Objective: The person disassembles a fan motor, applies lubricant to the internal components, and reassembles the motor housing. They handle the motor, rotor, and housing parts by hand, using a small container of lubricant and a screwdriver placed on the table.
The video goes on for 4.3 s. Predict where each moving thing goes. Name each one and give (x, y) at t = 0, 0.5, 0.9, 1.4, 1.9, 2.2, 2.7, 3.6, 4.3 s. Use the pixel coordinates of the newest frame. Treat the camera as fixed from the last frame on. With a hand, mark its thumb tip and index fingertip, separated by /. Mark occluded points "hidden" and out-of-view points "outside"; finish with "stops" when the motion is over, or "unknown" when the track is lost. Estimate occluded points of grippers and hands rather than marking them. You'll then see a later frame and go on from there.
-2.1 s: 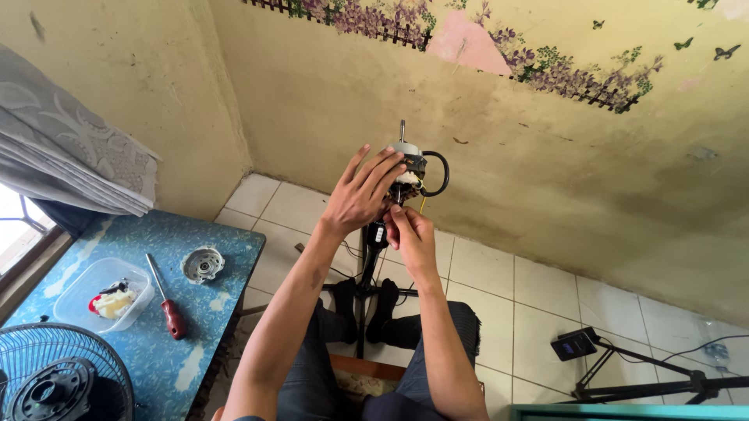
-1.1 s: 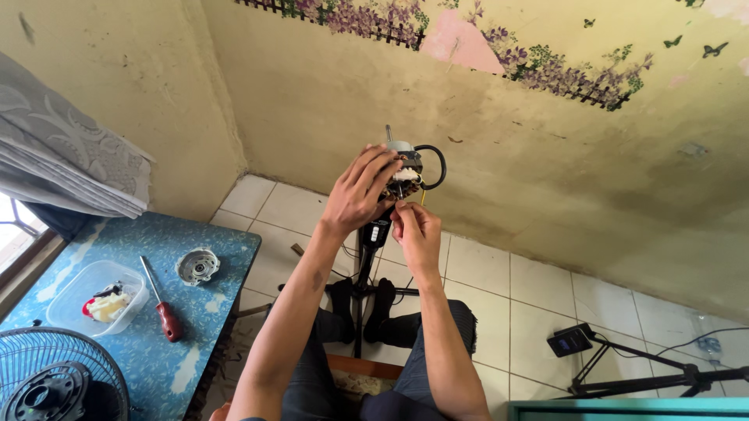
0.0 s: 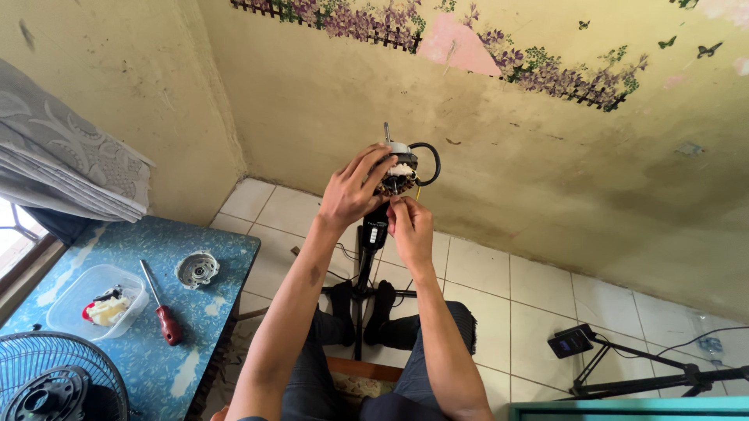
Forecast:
left hand: (393, 191)/(392, 157) (383, 186)/(393, 162) (384, 185)/(391, 157) (382, 184)/(388, 156) (389, 182)/(389, 158) (376, 187)/(386, 160) (388, 196)/(375, 151) (375, 183)/(366, 156) (375, 183)/(367, 154)
right hand: (396, 197)/(390, 217) (396, 198)/(391, 218) (395, 204)/(390, 220) (396, 203)/(393, 220) (419, 165)/(407, 149) (413, 176)/(408, 155) (415, 171)/(414, 161) (412, 172)/(414, 162) (398, 186)/(414, 162)

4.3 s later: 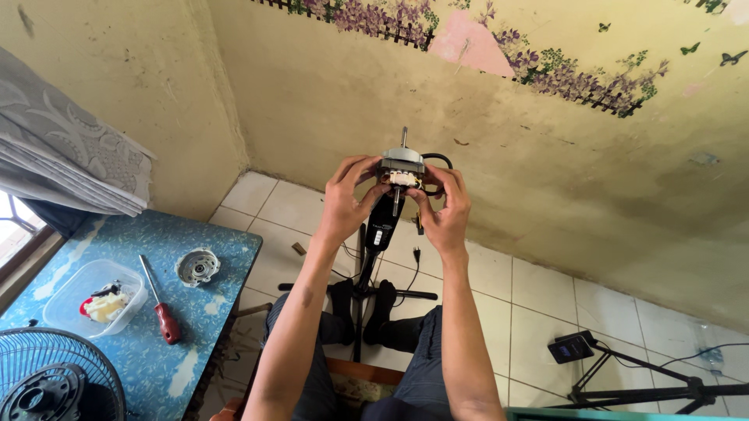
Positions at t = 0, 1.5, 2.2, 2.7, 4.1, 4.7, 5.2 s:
left hand: (386, 186)/(379, 156) (395, 195)/(377, 171) (399, 195)/(379, 173) (396, 195)/(380, 171) (385, 192)/(379, 176) (390, 189)/(382, 178) (408, 195)/(386, 173)
right hand: (410, 189)/(427, 166) (413, 193)/(428, 160) (415, 194)/(429, 159) (416, 193)/(430, 159) (416, 193)/(421, 174) (419, 190)/(422, 172) (447, 194)/(464, 174)

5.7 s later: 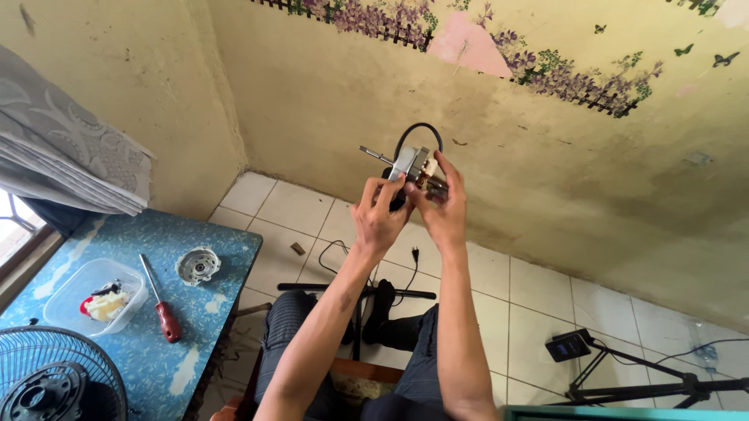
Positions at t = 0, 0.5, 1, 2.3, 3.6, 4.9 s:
left hand: (412, 189)/(402, 178) (394, 198)/(400, 150) (407, 199)/(414, 149) (408, 198)/(412, 153) (406, 195)/(416, 150) (405, 192)/(416, 150)

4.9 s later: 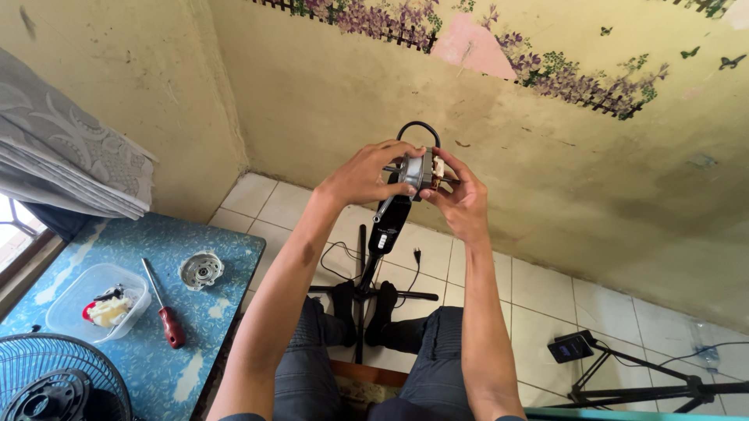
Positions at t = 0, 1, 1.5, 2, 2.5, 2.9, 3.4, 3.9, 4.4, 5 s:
right hand: (421, 192)/(437, 152) (418, 190)/(435, 152) (419, 191)/(435, 154) (450, 181)/(435, 188) (448, 182)/(439, 184) (449, 179)/(442, 183) (428, 163)/(439, 179) (429, 173)/(438, 168) (428, 174)/(427, 170) (430, 173)/(428, 172)

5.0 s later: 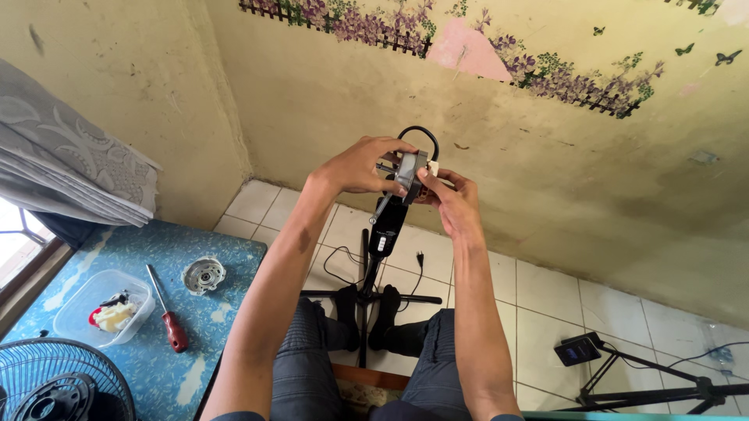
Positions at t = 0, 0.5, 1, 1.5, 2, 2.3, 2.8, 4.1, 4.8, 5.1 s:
left hand: (401, 196)/(415, 150) (397, 195)/(414, 152) (384, 189)/(414, 154) (379, 177)/(418, 159) stops
right hand: (424, 171)/(423, 171) (421, 173)/(423, 172) (411, 179)/(424, 173) (408, 193)/(420, 187) (404, 194)/(418, 198) (409, 196)/(420, 197) (425, 181)/(425, 194) (415, 179)/(426, 193) stops

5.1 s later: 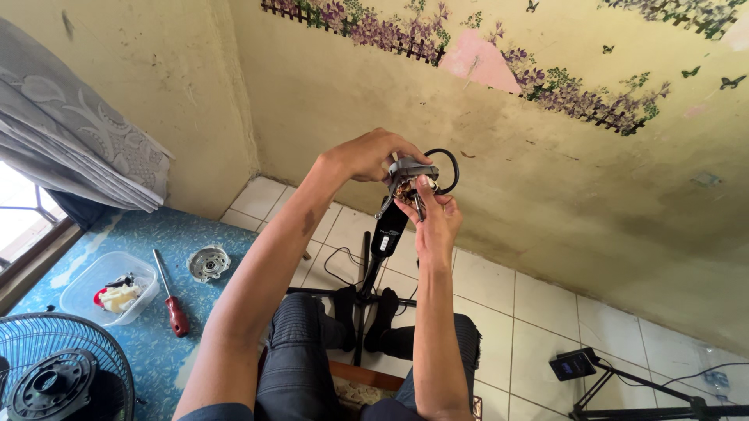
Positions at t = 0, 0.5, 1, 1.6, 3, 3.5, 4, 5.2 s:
left hand: (388, 179)/(430, 163) (388, 181)/(432, 164) (395, 186)/(404, 156) (389, 185)/(401, 158) (390, 178)/(401, 158) (391, 177)/(398, 159) (392, 180)/(400, 162) (403, 191)/(402, 161)
right hand: (425, 180)/(433, 194) (422, 182)/(433, 195) (421, 180)/(430, 189) (445, 191)/(459, 175) (434, 179)/(436, 178) (434, 175)/(436, 173) (437, 179)/(438, 177) (426, 192)/(438, 176)

